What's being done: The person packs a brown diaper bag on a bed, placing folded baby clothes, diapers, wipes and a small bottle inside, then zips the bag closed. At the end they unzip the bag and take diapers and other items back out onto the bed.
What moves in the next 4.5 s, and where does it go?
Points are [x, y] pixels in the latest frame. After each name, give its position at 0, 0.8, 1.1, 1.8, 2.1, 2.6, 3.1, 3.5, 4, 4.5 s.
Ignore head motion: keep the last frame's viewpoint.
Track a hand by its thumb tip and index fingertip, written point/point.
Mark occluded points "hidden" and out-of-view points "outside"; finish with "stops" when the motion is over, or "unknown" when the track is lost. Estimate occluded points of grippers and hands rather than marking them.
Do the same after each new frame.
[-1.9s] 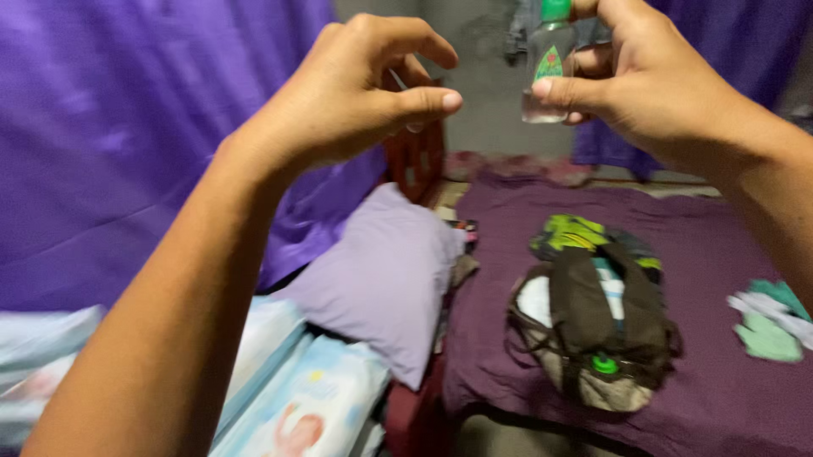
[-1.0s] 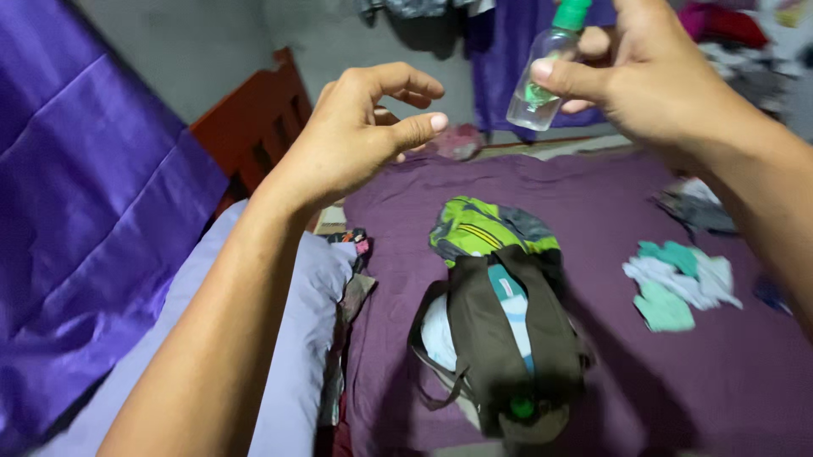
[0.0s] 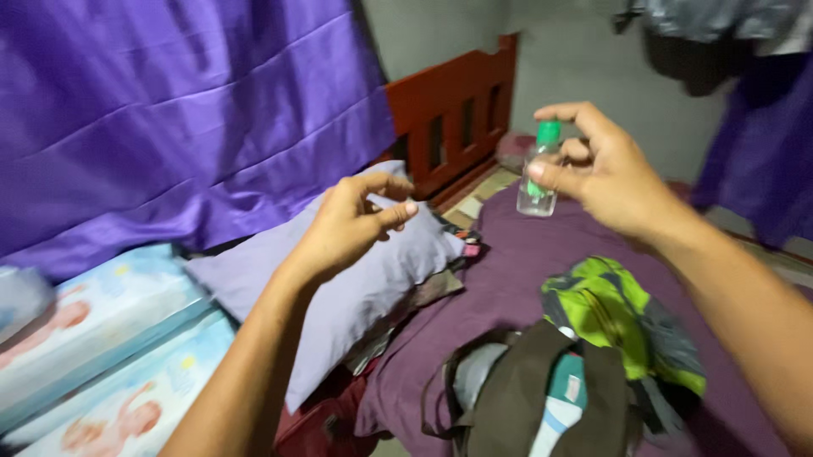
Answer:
small clear bottle with green cap: [541, 171] [438, 216] [438, 284] [413, 327] [406, 332] [447, 366] [452, 379] [451, 386] [448, 393] [448, 396]
brown diaper bag: [540, 396] [540, 396] [540, 396] [540, 396] [495, 391] [507, 391] [509, 387] [513, 387] stops
left hand: [414, 209]/[413, 197] [383, 291]/[373, 283] [410, 351]/[401, 349] [417, 390]/[413, 391] [435, 387]/[427, 399] [498, 402]/[495, 392] [454, 410]/[441, 409] [463, 415]/[459, 406] stops
right hand: [537, 174]/[539, 124] [433, 229]/[426, 213] [434, 293]/[425, 281] [414, 334]/[406, 324] [409, 338]/[402, 327] [447, 365]/[440, 355] [458, 381]/[450, 374] [455, 381]/[444, 376] [452, 390]/[451, 382] [451, 389]/[449, 384]

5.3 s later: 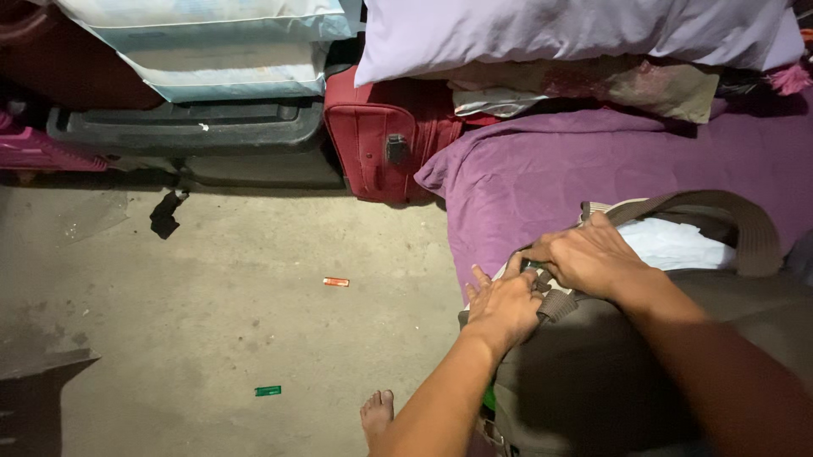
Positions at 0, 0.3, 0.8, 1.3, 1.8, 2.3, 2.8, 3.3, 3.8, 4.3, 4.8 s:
brown diaper bag: [648, 343] [652, 341] [651, 337] [640, 337] [631, 335] hidden hidden hidden hidden hidden hidden
left hand: [537, 297]/[534, 280] [537, 294]/[534, 277] [535, 293]/[530, 265] [527, 283]/[520, 265] [520, 280]/[509, 261] [571, 168]/[564, 143] outside outside unknown
right hand: [545, 264]/[525, 252] [542, 257]/[543, 249] [542, 259]/[514, 257] [534, 273]/[522, 269] [521, 265]/[517, 265] [769, 203]/[773, 177] outside outside unknown

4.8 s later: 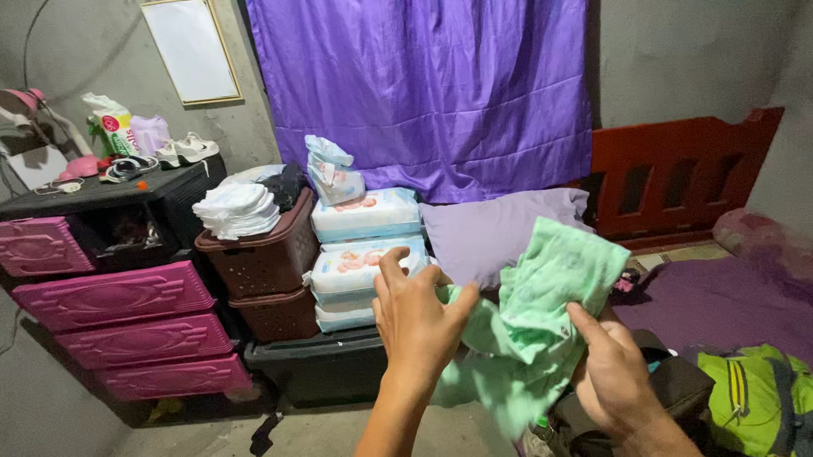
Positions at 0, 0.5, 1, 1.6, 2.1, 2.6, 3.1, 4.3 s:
light green printed baby onesie: [540, 324] [532, 316] [493, 329] [513, 372] [537, 354] [523, 325] [541, 304] [543, 297]
left hand: [477, 288]/[445, 278] [564, 356]/[492, 263] [448, 261]/[458, 259] [551, 331]/[506, 263] [498, 251]/[517, 249] [463, 226]/[465, 205] [415, 173]/[413, 161] [426, 176]/[432, 165]
right hand: [577, 307]/[547, 309] [585, 270]/[536, 272] [518, 370]/[517, 277] [544, 245]/[528, 236] [523, 310]/[535, 225] [620, 254]/[596, 199] [658, 196]/[657, 167] [645, 184]/[648, 181]

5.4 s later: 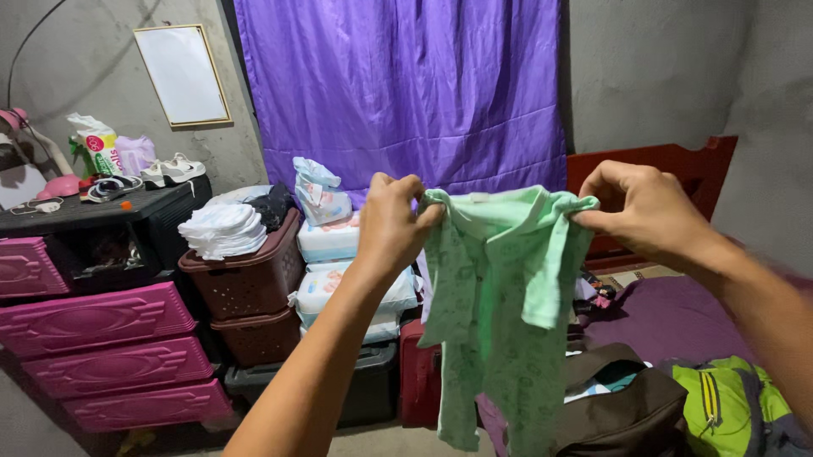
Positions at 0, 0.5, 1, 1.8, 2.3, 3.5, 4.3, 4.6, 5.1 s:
light green printed baby onesie: [506, 305] [509, 325] [501, 306] [478, 308] [512, 331] [533, 358] [630, 337] [623, 331] [672, 402]
brown diaper bag: [610, 404] [610, 404] [610, 404] [610, 404] [610, 404] [610, 404] [610, 404] [610, 404] [574, 354]
left hand: [437, 205]/[418, 195] [492, 209]/[465, 201] [521, 293]/[476, 227] [465, 236]/[471, 218] [496, 236]/[525, 198] [460, 278]/[454, 265] [596, 312]/[603, 283] [590, 302]/[600, 293] [582, 386]/[563, 360]
right hand: [576, 215]/[583, 205] [528, 224]/[521, 185] [514, 189]/[514, 177] [565, 346]/[575, 308] [538, 309]/[548, 266] [543, 307]/[560, 249] [647, 344]/[647, 280] [648, 341]/[640, 318] [689, 415]/[700, 408]

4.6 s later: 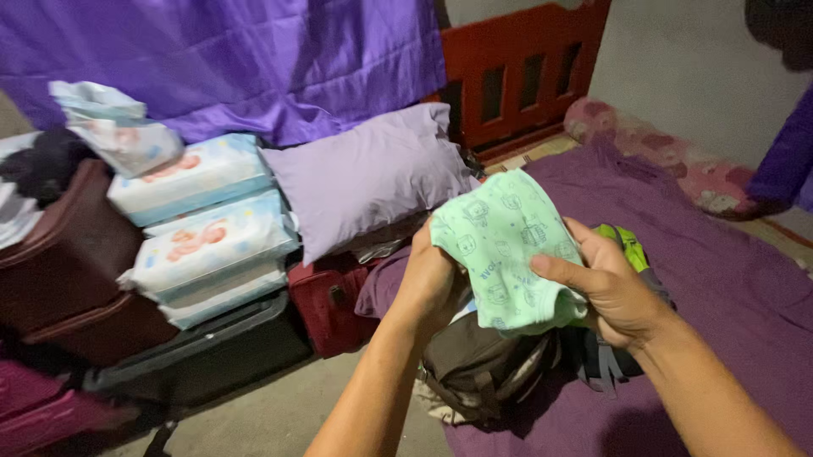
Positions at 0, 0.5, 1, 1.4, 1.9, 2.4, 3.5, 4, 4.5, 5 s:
light green printed baby onesie: [508, 254] [566, 284] [481, 298] [490, 285] [515, 296] [515, 276] stops
teal baby shorts: hidden hidden hidden hidden hidden hidden outside outside [533, 273] [396, 243]
brown diaper bag: [489, 362] [478, 313] [492, 304] [496, 303] [490, 311] [483, 313] [512, 308] stops
left hand: [468, 225]/[479, 207] [485, 294]/[466, 270] [470, 260]/[463, 259] [467, 270]/[469, 265] [475, 296]/[478, 294] [478, 315]/[480, 284] outside outside [380, 64]/[375, 89] [185, 50]/[212, 85]
right hand: [537, 263]/[528, 228] [583, 294]/[591, 284] [485, 294]/[488, 278] [476, 317]/[477, 304] [476, 309]/[483, 292] [525, 286]/[522, 271] outside outside [705, 76]/[662, 57] [486, 62]/[479, 47]

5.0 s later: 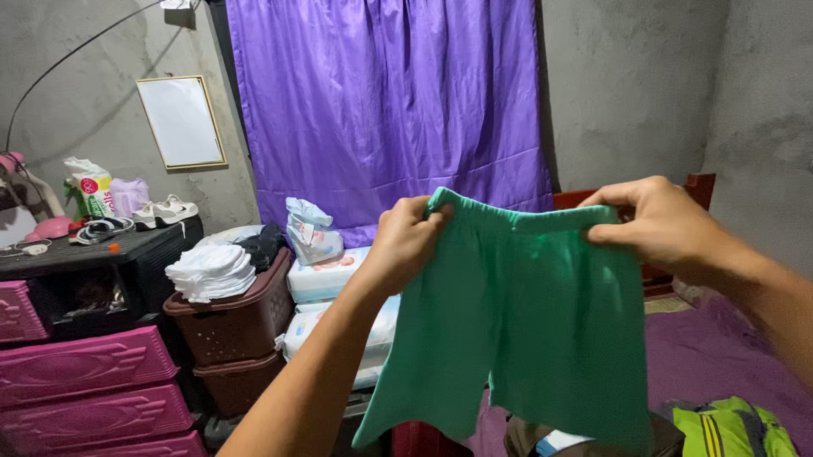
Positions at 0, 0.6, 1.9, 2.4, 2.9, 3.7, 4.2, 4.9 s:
teal baby shorts: [521, 317] [517, 315] [501, 297] [549, 335] [513, 318] [528, 291] [513, 321] [545, 341]
left hand: [447, 208]/[444, 222] [450, 202]/[449, 219] [463, 180]/[481, 170] [478, 286]/[449, 241] [464, 276]/[471, 240] [428, 228]/[442, 222] [464, 274]/[474, 253] [493, 329]/[490, 299]
right hand: [584, 231]/[580, 223] [561, 217]/[559, 219] [549, 282]/[529, 259] [571, 244]/[579, 223] [567, 277]/[563, 263] [602, 214]/[591, 202] [580, 302]/[575, 259] [594, 351]/[585, 331]

